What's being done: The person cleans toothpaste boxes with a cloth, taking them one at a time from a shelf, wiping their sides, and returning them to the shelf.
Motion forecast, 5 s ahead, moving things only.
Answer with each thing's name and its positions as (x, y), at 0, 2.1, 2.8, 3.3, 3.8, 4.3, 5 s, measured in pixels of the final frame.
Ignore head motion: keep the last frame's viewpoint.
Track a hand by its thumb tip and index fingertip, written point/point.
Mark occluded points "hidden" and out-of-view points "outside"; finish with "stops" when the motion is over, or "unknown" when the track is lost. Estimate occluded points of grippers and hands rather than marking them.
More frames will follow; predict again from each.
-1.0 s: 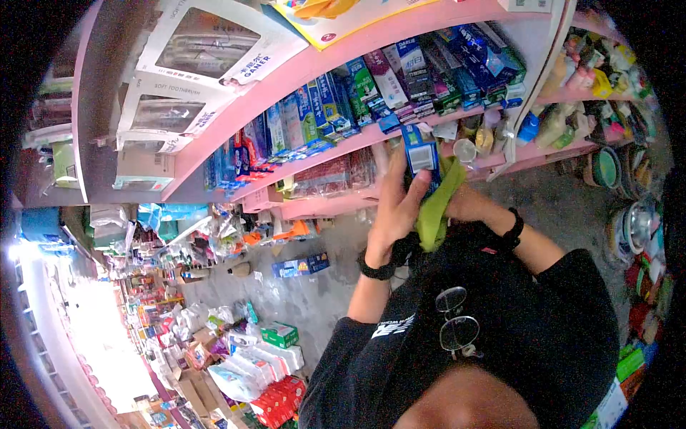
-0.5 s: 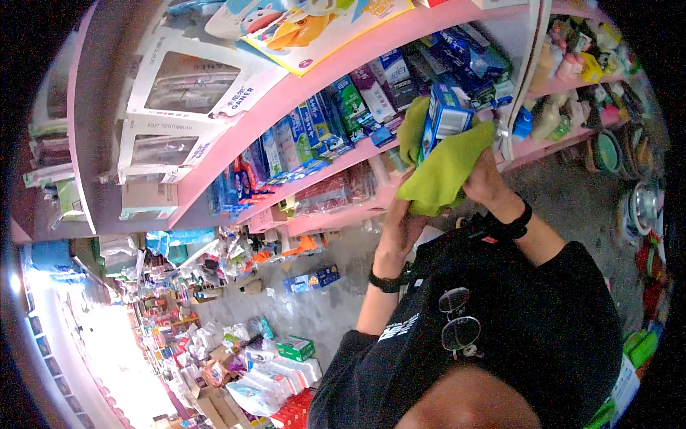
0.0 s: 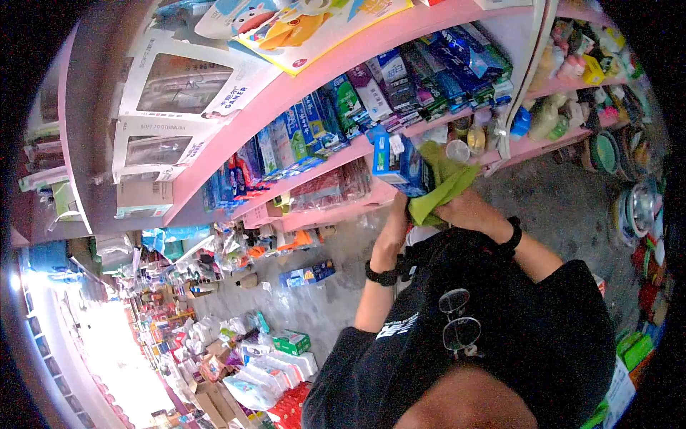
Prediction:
green cleaning cloth: (442, 182) (469, 187) (370, 171) (459, 120) (446, 149) (565, 150) (541, 196)
green and blue Darlie toothpaste box: hidden (340, 144) (382, 190) (403, 164) (438, 169) (344, 152) (339, 100)
left hand: (400, 182)/(416, 174) (349, 169)/(350, 164) (363, 242)/(354, 226) (371, 215)/(352, 202) (411, 228)/(389, 210) (346, 187)/(336, 178) (324, 123)/(315, 125)
right hand: (433, 203)/(426, 189) (473, 186)/(474, 163) (398, 173)/(393, 150) (448, 155)/(459, 117) (471, 160)/(482, 132) (566, 160)/(582, 137) (533, 200)/(536, 179)

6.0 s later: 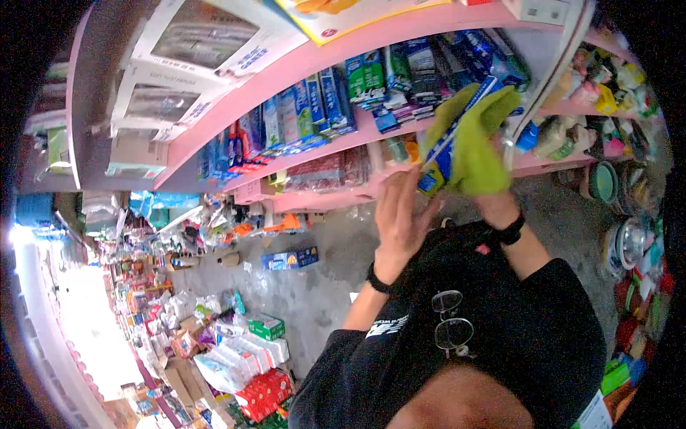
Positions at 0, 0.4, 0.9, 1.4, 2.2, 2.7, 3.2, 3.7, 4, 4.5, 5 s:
green cleaning cloth: (474, 145) (457, 134) (499, 121) (562, 173) (509, 198) (504, 191) (428, 202) (489, 165) (481, 173) (507, 117) (559, 196)
blue toothpaste box with yellow end: (456, 136) (471, 149) (445, 182) (365, 133) hidden hidden hidden hidden hidden hidden hidden
blue toothpaste box with yellow end: (332, 100) (332, 100) (332, 100) (332, 100) (332, 100) (334, 109) (414, 112) (478, 150) (487, 139) (437, 185) (357, 139)
left hand: (433, 195)/(419, 164) (444, 194)/(431, 161) (402, 220)/(391, 199) (364, 155)/(365, 152) (350, 110)/(330, 107) (334, 128)/(326, 128) (416, 200)/(392, 180) (429, 206)/(407, 180) (437, 198)/(415, 170) (404, 224)/(388, 206) (361, 151)/(359, 156)
right hand: (467, 137)/(462, 118) (491, 123)/(500, 101) (525, 131)/(548, 106) (555, 186)/(573, 171) (520, 196)/(532, 178) (501, 186)/(505, 163) (429, 195)/(419, 166) (483, 154)/(479, 127) (460, 191)/(449, 161) (541, 119)/(524, 92) (601, 178)/(585, 146)

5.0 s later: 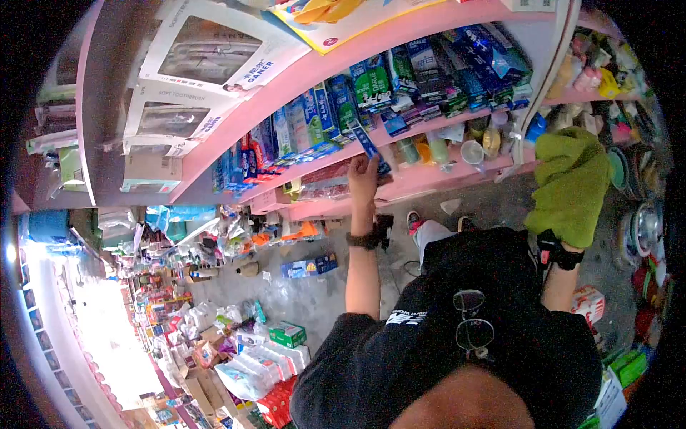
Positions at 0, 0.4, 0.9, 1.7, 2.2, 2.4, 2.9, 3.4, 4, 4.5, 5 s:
green cleaning cloth: (568, 186) (576, 191) (563, 189) (466, 184) (481, 141) (458, 168) (541, 120) (474, 174) (586, 119) (575, 171) (557, 178)
blue toothpaste box with yellow end: (367, 144) (385, 137) hidden hidden hidden hidden hidden hidden hidden hidden hidden
blue toothpaste box with yellow end: (326, 110) (326, 110) (326, 110) (461, 133) (442, 126) (474, 94) (449, 139) (472, 121) (357, 157) (353, 102) hidden
left hand: (372, 155)/(371, 160) (387, 142)/(384, 149) (338, 127)/(321, 123) (442, 188)/(419, 162) (423, 180)/(401, 154) (436, 173)/(423, 143) (406, 175)/(377, 154) (440, 174)/(413, 147) (350, 198)/(344, 192) (354, 119)/(351, 118) (324, 136)/(306, 138)
right hand: (608, 163)/(590, 132) (603, 186)/(591, 156) (601, 175)/(590, 149) (467, 192)/(452, 171) (461, 152)/(447, 129) (450, 167)/(435, 146) (538, 140)/(526, 114) (441, 183)/(437, 156) (567, 110)/(577, 96) (571, 162)/(579, 145) (551, 168)/(558, 149)

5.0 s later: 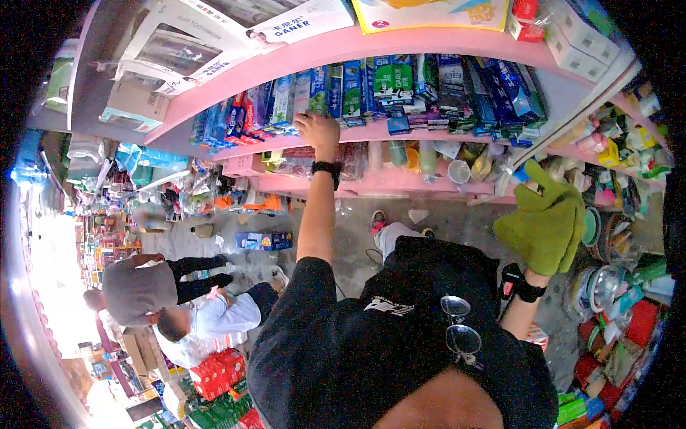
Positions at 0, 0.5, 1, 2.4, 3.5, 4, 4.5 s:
green cleaning cloth: (544, 222) (511, 203) (406, 193) (383, 198) (413, 248) (326, 183) (332, 182)
green and blue Crest toothpaste box: (318, 91) (317, 102) (390, 149) (354, 134) (342, 94) stops
blue toothpaste box with yellow end: hidden hidden hidden (287, 96) (328, 89) (314, 159) (289, 165)
left hand: (325, 114)/(306, 110) (321, 120)/(314, 125) (393, 214)/(366, 185) (333, 202)/(327, 161) (341, 106)/(330, 92) (305, 199)/(296, 170) (296, 190)/(284, 167)
right hand: (542, 212)/(552, 197) (506, 206)/(514, 187) (405, 200)/(398, 176) (367, 202)/(377, 182) (419, 254)/(431, 232) (325, 200)/(334, 176) (326, 174)/(343, 150)

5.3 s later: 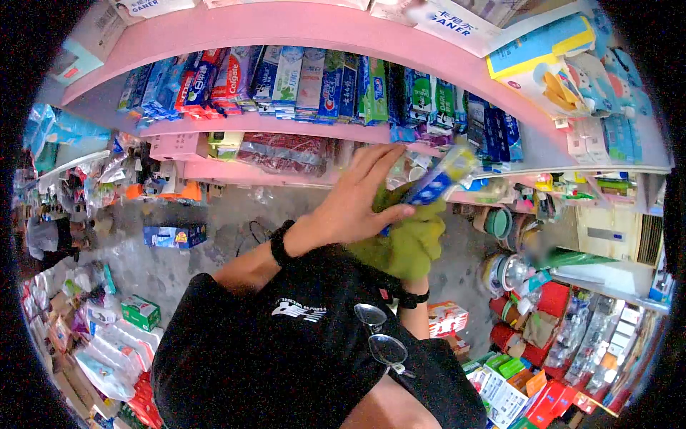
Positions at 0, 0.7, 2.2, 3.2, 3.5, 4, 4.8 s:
green cleaning cloth: hidden hidden (413, 232) (374, 204) (451, 205) (452, 208) (409, 227)
blue toothpaste box with yellow end: (431, 186) (372, 149) (390, 80) stops
green and blue Crest toothpaste box: (331, 86) (331, 86) (338, 88) (392, 176) (414, 193) (427, 190) (381, 160)
left hand: (407, 191)/(403, 145) (386, 173)/(373, 156) (343, 106)/(341, 103) (357, 209)/(356, 192) (369, 220)/(362, 195) (365, 218)/(372, 175) (391, 202)/(370, 143)

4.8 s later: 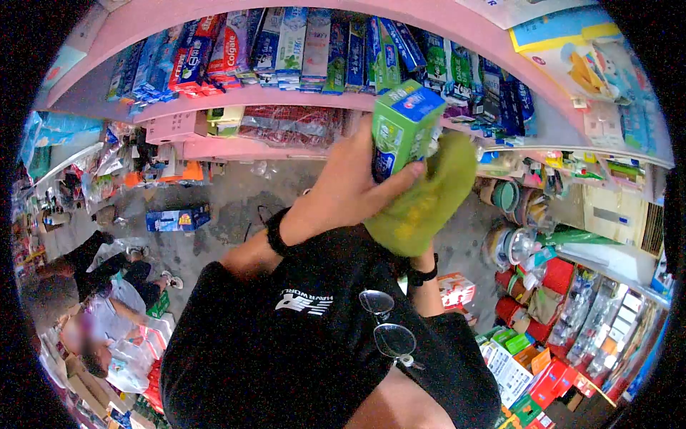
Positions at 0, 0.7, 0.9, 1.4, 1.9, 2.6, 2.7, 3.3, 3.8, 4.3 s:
green cleaning cloth: (429, 202) (461, 187) (458, 188) (433, 205) (438, 209) (433, 203) (433, 201) (430, 205) (422, 202) (425, 191)
green and blue Crest toothpaste box: (404, 131) (462, 176) (457, 179) (388, 115) (429, 60) (404, 53) (398, 52) (389, 59) stops
white and pale blue toothpaste box: (292, 40) (292, 40) (292, 40) (292, 40) (292, 40) (292, 40) (292, 40) (292, 40) (289, 42) (324, 61)
left hand: (417, 178)/(392, 112) (407, 219)/(401, 173) (399, 219)/(395, 179) (384, 144)/(386, 146) (416, 34)/(427, 54) (416, 71)/(404, 53) (410, 74)/(399, 51) (344, 96)/(330, 77) (291, 62)/(285, 67) (302, 104)/(302, 100)
right hand: (376, 208)/(400, 176) (424, 217)/(446, 196) (424, 215)/(445, 195) (415, 220)/(434, 202) (420, 217)/(436, 199) (419, 212)/(432, 195) (419, 211)/(432, 194) (416, 211)/(427, 194) (414, 207)/(425, 190) (408, 201)/(419, 182)

